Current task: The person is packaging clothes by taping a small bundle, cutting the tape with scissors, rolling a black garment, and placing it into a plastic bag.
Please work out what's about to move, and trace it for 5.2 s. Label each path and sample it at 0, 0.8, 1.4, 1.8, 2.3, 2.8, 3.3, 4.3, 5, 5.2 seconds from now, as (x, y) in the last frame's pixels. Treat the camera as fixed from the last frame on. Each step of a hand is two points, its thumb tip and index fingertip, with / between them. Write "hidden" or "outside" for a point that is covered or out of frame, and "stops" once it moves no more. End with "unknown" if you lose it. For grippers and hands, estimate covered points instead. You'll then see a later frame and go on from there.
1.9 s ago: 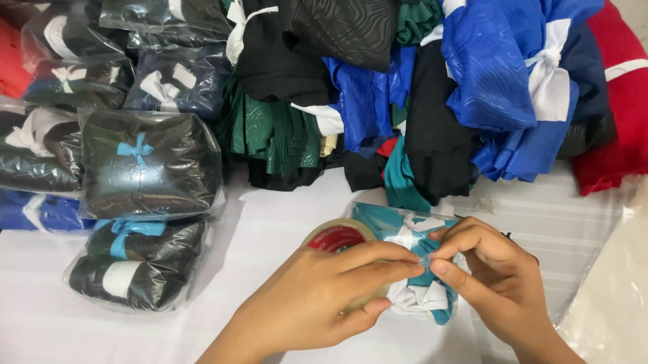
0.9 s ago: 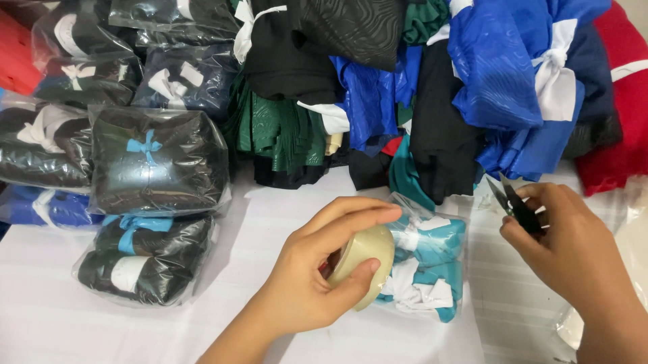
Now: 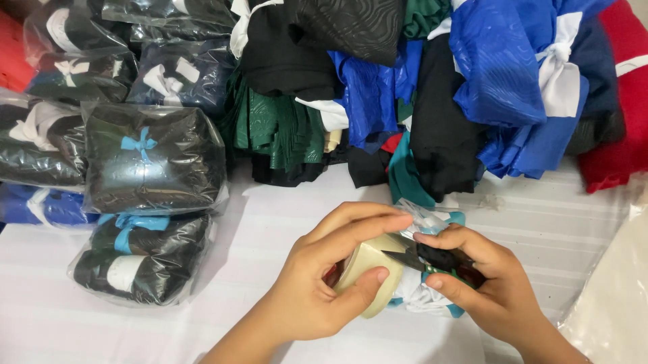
roll of clear tape: (371, 273) (374, 284) (377, 286) (378, 287) (379, 288) (381, 289) (383, 291) stops
black and green thread scissors: (437, 261) (441, 267) (442, 267) (442, 267) (443, 267) (444, 269) (446, 271) (452, 278) (454, 283) (455, 284)
left hand: (384, 267)/(405, 220) (391, 282)/(414, 235) (393, 285)/(417, 236) (395, 285)/(418, 236) (394, 283)/(419, 236) (397, 286)/(421, 239) (399, 286)/(421, 242) (406, 295)/(436, 256) (412, 300)/(441, 263) (411, 298)/(442, 264)
right hand: (429, 278)/(418, 242) (431, 281)/(424, 248) (431, 282)/(426, 249) (431, 281)/(426, 252) (434, 282)/(429, 256) (434, 282)/(431, 258) (436, 285)/(435, 262) (437, 289)/(442, 273) stops

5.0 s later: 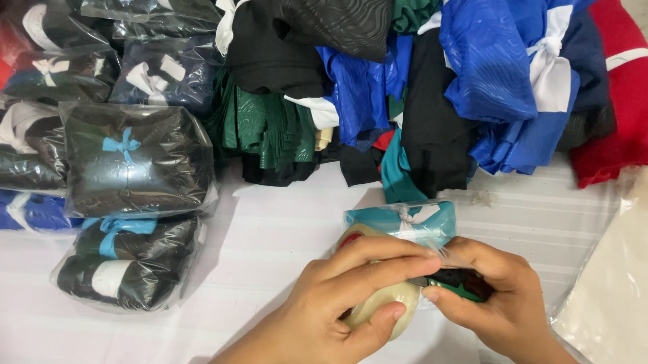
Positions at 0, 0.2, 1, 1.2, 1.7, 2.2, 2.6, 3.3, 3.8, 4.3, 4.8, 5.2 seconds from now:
roll of clear tape: (377, 287) (377, 287) (375, 291) (368, 283) (361, 262) (357, 247) (304, 206) (267, 214) stops
black and green thread scissors: (448, 280) (448, 281) (451, 278) (498, 207) (485, 249) stops
bagged teal bundle with white ties: (408, 253) (408, 253) (408, 253) (408, 253) (408, 253) (408, 253) (408, 253) (409, 254) (407, 246) (388, 281) (389, 292) (407, 315)
piece of clear tape: hidden hidden hidden (422, 226) (422, 223) (442, 243) (444, 232) (465, 152) (480, 143) (457, 152) (430, 160) (428, 167)
left hand: (404, 299)/(433, 261) (403, 298)/(434, 263) (394, 292)/(419, 251) (380, 281)/(401, 232) (377, 276)/(382, 236) (386, 279)/(429, 268) (319, 216)/(385, 202) (355, 215)/(348, 191) (337, 199)/(343, 185) (388, 294)/(414, 269) (354, 294)/(398, 258) (374, 322)/(412, 256)
right hand: (428, 291)/(432, 269) (429, 289)/(431, 271) (438, 290)/(442, 256) (489, 213)/(495, 194) (474, 214)/(469, 193) (456, 264)/(453, 253) (465, 250)/(473, 253) (405, 279)/(457, 168) (439, 244)/(474, 158) (430, 233)/(452, 171) (421, 233)/(430, 175) (420, 244)/(429, 185)

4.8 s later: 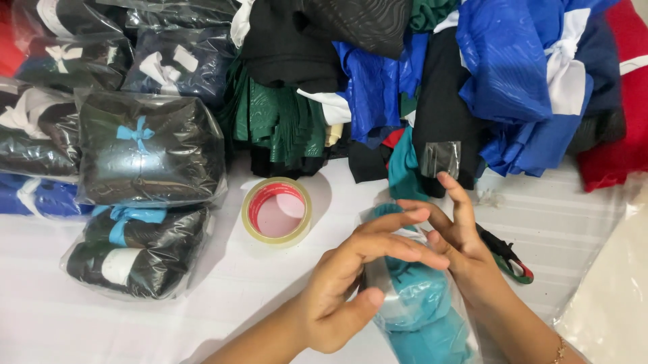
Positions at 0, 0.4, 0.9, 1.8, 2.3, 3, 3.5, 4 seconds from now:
bagged teal bundle with white ties: (415, 288) (431, 312) (436, 251) (439, 254) (437, 254) (436, 257) (439, 260) (442, 267)
piece of clear tape: (441, 160) (440, 167) (495, 300) (435, 264) (434, 268) (431, 285) stops
left hand: (374, 290)/(416, 256) (392, 318)/(426, 254) (382, 266)/(385, 201) (411, 305)/(413, 216) (405, 298)/(413, 219) (407, 307)/(411, 219) (420, 288)/(416, 228) (422, 298)/(425, 239)
right hand: (430, 232)/(439, 176) (429, 243)/(440, 185) (518, 275)/(507, 290) (454, 276)/(452, 283) (451, 279)/(452, 276) (451, 298)/(456, 291) (450, 285)/(457, 282) (450, 280)/(458, 286)

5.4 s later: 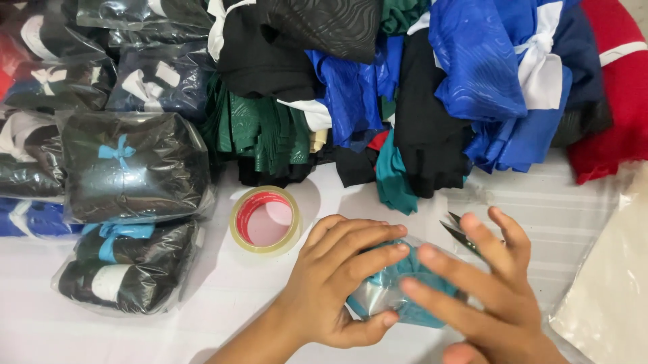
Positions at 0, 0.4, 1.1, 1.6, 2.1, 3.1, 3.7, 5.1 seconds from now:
bagged teal bundle with white ties: (400, 283) (399, 278) (404, 273) (406, 270) (402, 272) (384, 234) (401, 254) (397, 249)
left hand: (396, 311)/(405, 251) (385, 301)/(385, 231) (378, 288)/(392, 231) (355, 289)/(394, 228) (350, 287)/(391, 227) (323, 217)/(330, 165) (306, 210)/(364, 181) (365, 249)/(369, 227)
right hand: (459, 361)/(406, 287) outside/(400, 269) (504, 343)/(453, 217) outside/(394, 306) outside/(374, 320) (394, 290)/(436, 178) (421, 293)/(424, 292) (419, 237)/(420, 181)

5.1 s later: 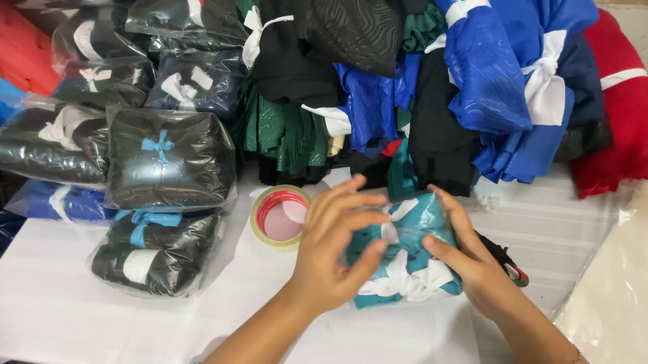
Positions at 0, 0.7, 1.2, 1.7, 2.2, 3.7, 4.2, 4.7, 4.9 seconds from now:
bagged teal bundle with white ties: (405, 248) (322, 301) (326, 313) (307, 317) (266, 311) (155, 295) (232, 347) stops
bagged black bundle with blue tie and white band: (155, 252) (155, 252) (155, 252) (155, 252) (155, 252) (155, 252) (80, 249) (117, 278) (145, 274)
bagged royal blue bundle with white tie: (61, 201) (61, 201) (61, 201) (61, 201) (61, 201) (61, 201) (61, 201) (35, 207) (23, 239)
left hand: (380, 240)/(384, 221) (380, 300)/(385, 287) outside/(374, 309) outside/(363, 305) (315, 328)/(319, 296) (228, 278)/(243, 248) (47, 209)/outside (96, 225)/(55, 211) (125, 218)/(102, 204)
right hand: (427, 236)/(429, 187) (432, 224)/(411, 234) (423, 233)/(409, 236) (401, 256)/(397, 249) (404, 256)/(397, 253) (403, 261)/(393, 256) stops

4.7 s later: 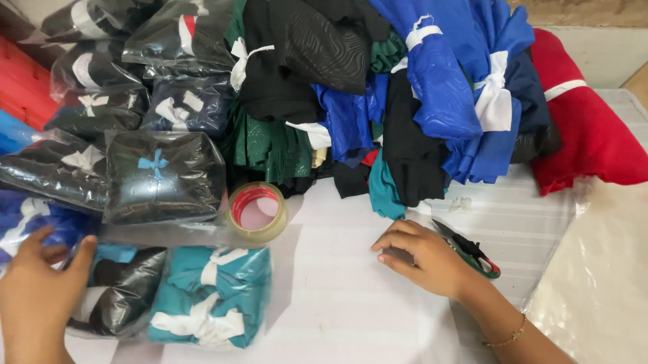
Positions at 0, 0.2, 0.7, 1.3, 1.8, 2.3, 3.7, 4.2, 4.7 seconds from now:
bagged teal bundle with white ties: (211, 295) (211, 295) (211, 295) (217, 279) stops
bagged black bundle with blue tie and white band: (113, 288) (142, 280) (113, 272) stops
bagged royal blue bundle with white tie: (35, 222) (22, 253) (28, 233) (36, 254) stops
left hand: (92, 239)/(52, 228) (121, 231)/(98, 219) (55, 249)/(52, 229) (283, 285)/(299, 280) (406, 268)/(420, 266) (379, 234)/(385, 232) (382, 235)/(389, 237) stops
right hand: (381, 257)/(373, 254) (382, 258)/(373, 254) (382, 257)/(373, 254) (384, 261)/(376, 255) (399, 263)/(393, 260) (384, 258)/(380, 248) (382, 263)/(377, 249) (383, 262)/(377, 249) (384, 258)/(376, 252)

